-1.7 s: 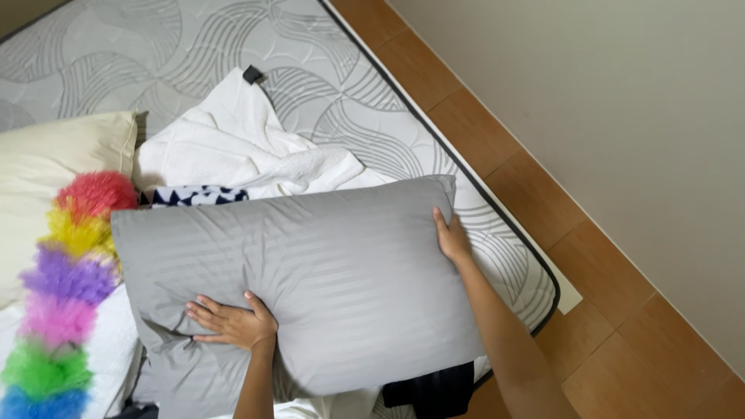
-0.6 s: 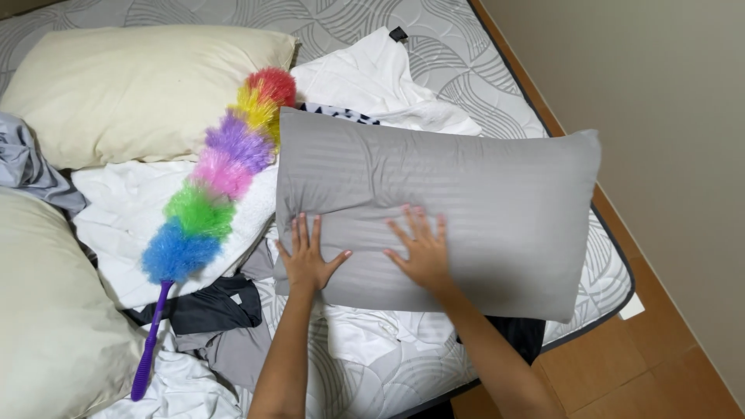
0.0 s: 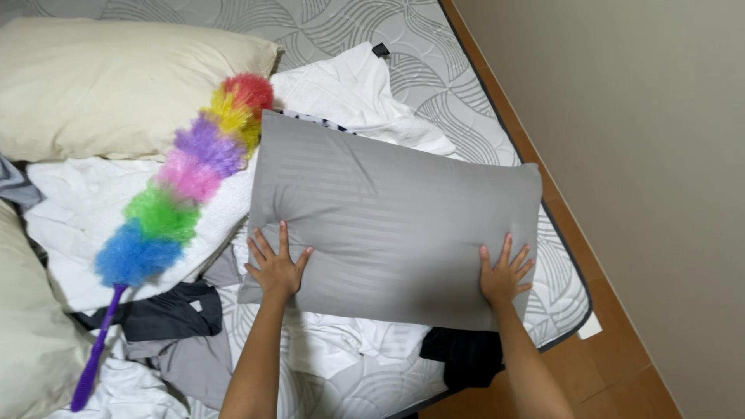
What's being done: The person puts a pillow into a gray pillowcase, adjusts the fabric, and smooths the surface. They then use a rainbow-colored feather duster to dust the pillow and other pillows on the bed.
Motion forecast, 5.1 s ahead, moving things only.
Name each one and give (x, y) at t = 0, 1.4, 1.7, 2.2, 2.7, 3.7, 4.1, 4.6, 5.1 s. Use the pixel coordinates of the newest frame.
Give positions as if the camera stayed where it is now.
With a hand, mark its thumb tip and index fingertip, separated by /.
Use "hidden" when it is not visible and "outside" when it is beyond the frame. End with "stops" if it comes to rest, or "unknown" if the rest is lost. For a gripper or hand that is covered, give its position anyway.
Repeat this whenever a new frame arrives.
gray striped pillow: (393, 228) (387, 214) (335, 252) (343, 245) (332, 254) (355, 255) (361, 245) (349, 239) (352, 231)
left hand: (314, 250)/(283, 221) (64, 215)/(68, 208) (216, 223)/(206, 212) (335, 238)/(310, 209) (254, 275)/(211, 263) (159, 325)/(185, 324) (335, 236)/(294, 218) (332, 202)/(305, 174) (290, 204)/(256, 180)
right hand: (481, 247)/(509, 234) (574, 121)/(563, 112) (424, 188)/(438, 163) (334, 219)/(328, 189) (426, 181)/(443, 154) (510, 200)/(495, 204) (451, 212)/(460, 196) (430, 192)/(443, 167) (474, 200)/(488, 188)

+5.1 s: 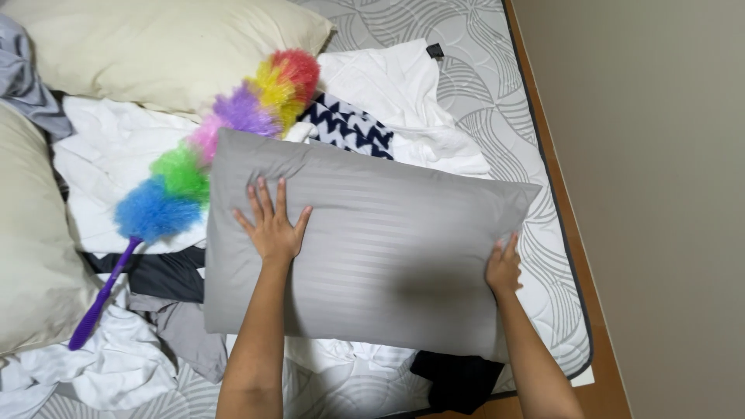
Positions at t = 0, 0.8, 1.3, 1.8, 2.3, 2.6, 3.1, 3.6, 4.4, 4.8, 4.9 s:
gray striped pillow: (367, 250) (240, 362) outside outside outside outside outside outside outside outside outside
left hand: (311, 211)/(283, 181) (213, 266)/(213, 267) (28, 304)/(70, 284) (45, 339)/(72, 320) (88, 406)/(102, 373) outside/(36, 389) outside (88, 355)/(125, 355) outside outside outside
right hand: (497, 244)/(515, 234) (496, 338)/(496, 340) (488, 308)/(486, 307) (360, 289)/(386, 266) (405, 334)/(383, 314) (363, 335)/(346, 312) (269, 374)/(274, 340) outside outside outside outside

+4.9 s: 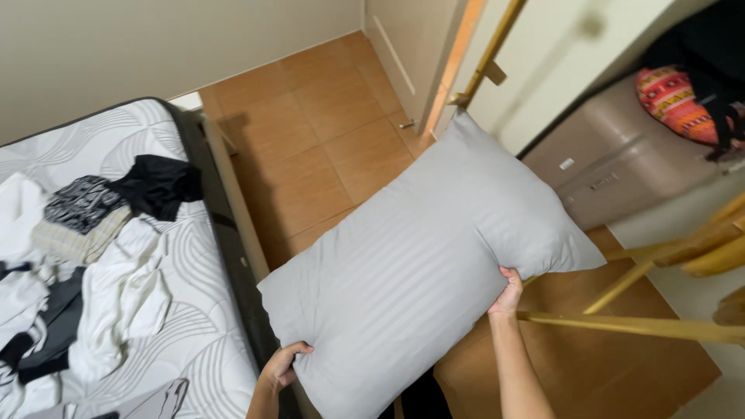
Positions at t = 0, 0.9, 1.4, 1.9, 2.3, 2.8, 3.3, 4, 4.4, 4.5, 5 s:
gray striped pillow: (417, 262) (496, 211) (496, 211) (496, 211) (496, 211) hidden hidden hidden hidden hidden hidden
left hand: (311, 345)/(314, 344) (438, 262)/(412, 241) (404, 250)/(386, 228) (273, 272)/(251, 258) (138, 363)/(109, 360) (72, 411)/outside outside outside outside outside outside
right hand: (505, 267)/(493, 257) (454, 252)/(470, 231) (447, 231)/(450, 222) (317, 230)/(311, 227) (183, 293)/(176, 295) (88, 340)/(85, 347) (54, 398)/(54, 407) outside outside outside outside

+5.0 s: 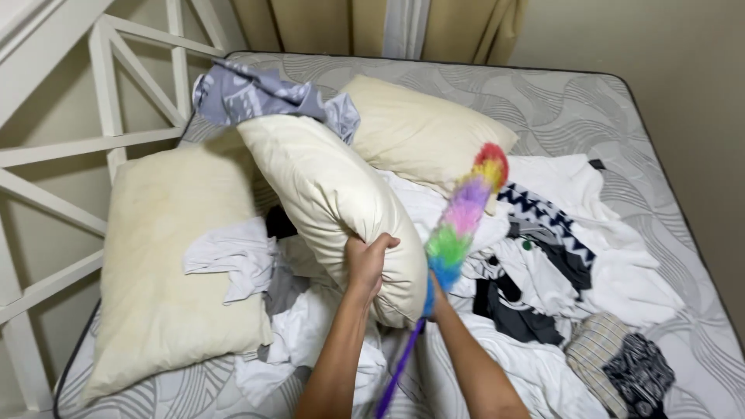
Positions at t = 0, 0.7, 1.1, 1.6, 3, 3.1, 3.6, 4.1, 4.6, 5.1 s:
rainbow feather duster: (462, 221) outside outside (600, 236) (593, 279) (592, 281) (625, 291) (648, 321) (450, 333) (449, 364)
cream pillow: (343, 209) (584, 250) (513, 289) (529, 295) (550, 318) stops
blue-gray patterned pillowcase: (274, 99) (333, 198) stops
left hand: (391, 241)/(387, 233) (437, 303)/(440, 288) (429, 340)/(407, 320) (473, 354)/(455, 333) (534, 378)/(526, 365) (535, 376)/(528, 363) (564, 386)/(559, 371) (494, 398)/(492, 383) (477, 411)/(477, 396) (475, 412)/(475, 396)
right hand: (423, 273)/(404, 268) (662, 332)/(639, 314) (666, 346)/(672, 345) (617, 328)/(610, 331) (618, 382)/(622, 372) (631, 381)/(633, 370) (630, 377)/(631, 384) (628, 391)/(627, 400) outside outside

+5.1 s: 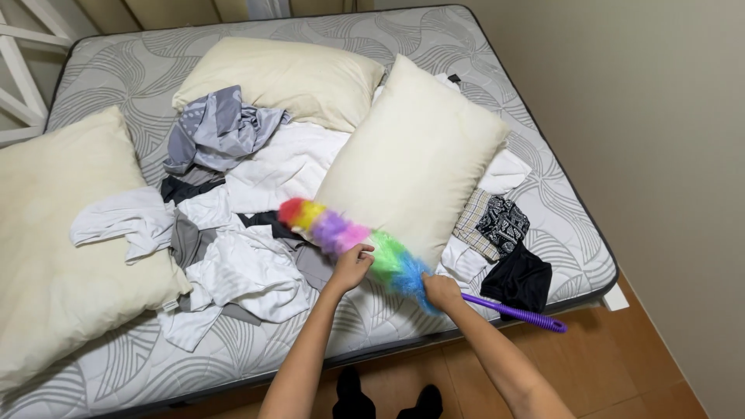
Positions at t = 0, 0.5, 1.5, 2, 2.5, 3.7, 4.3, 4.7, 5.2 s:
rainbow feather duster: (355, 242) (432, 178) (535, 80) (368, 186) (345, 216) (564, 220) (389, 154) (589, 190) (355, 165)
left hand: (371, 259)/(372, 250) (415, 248)/(418, 239) (436, 250)/(437, 245) (364, 255)/(367, 248) (339, 234)/(345, 227) (354, 235)/(360, 230) (371, 234)/(379, 229) (382, 218)/(387, 214) (432, 237)/(424, 220)
right hand: (426, 282)/(425, 275) (457, 259)/(461, 261) (508, 166)/(497, 192) (430, 244)/(436, 240) (427, 278)/(430, 270) (483, 231)/(471, 235) (417, 242)/(419, 245) (517, 226)/(510, 231) (433, 214)/(437, 210)

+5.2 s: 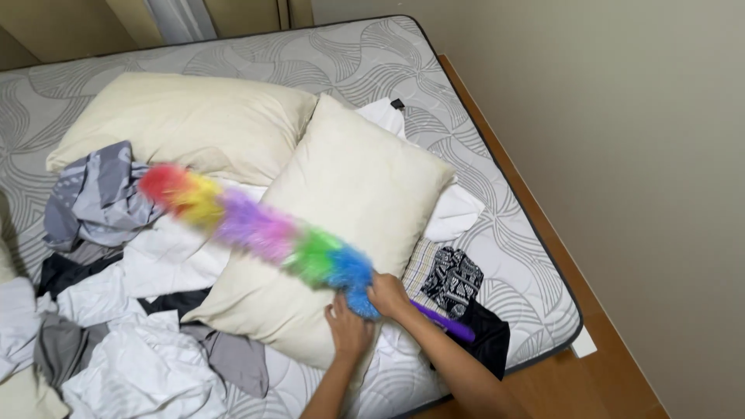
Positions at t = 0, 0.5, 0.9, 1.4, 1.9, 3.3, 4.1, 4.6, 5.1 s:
rainbow feather duster: (274, 239) (466, 225) (475, 173) (363, 111) (466, 107) (452, 222) (324, 322) (332, 327) (416, 263)
cream pillow: (338, 227) (359, 226) (375, 230) (402, 235) (338, 247) (331, 274) stops
left hand: (369, 319)/(358, 299) (400, 329)/(389, 283) (419, 276)/(375, 229) (337, 277)/(312, 244) (290, 284)/(280, 269) (357, 346)/(354, 320) (289, 380)/(281, 354) (282, 361)/(270, 330) (299, 351)/(289, 320)
right hand: (370, 287)/(375, 281) (419, 260)/(422, 272) (430, 219)/(430, 219) (339, 215)/(339, 216) (411, 205)/(401, 226) (456, 328)/(460, 342) (412, 385)/(418, 377) (414, 390)/(420, 384) (422, 372)/(429, 376)

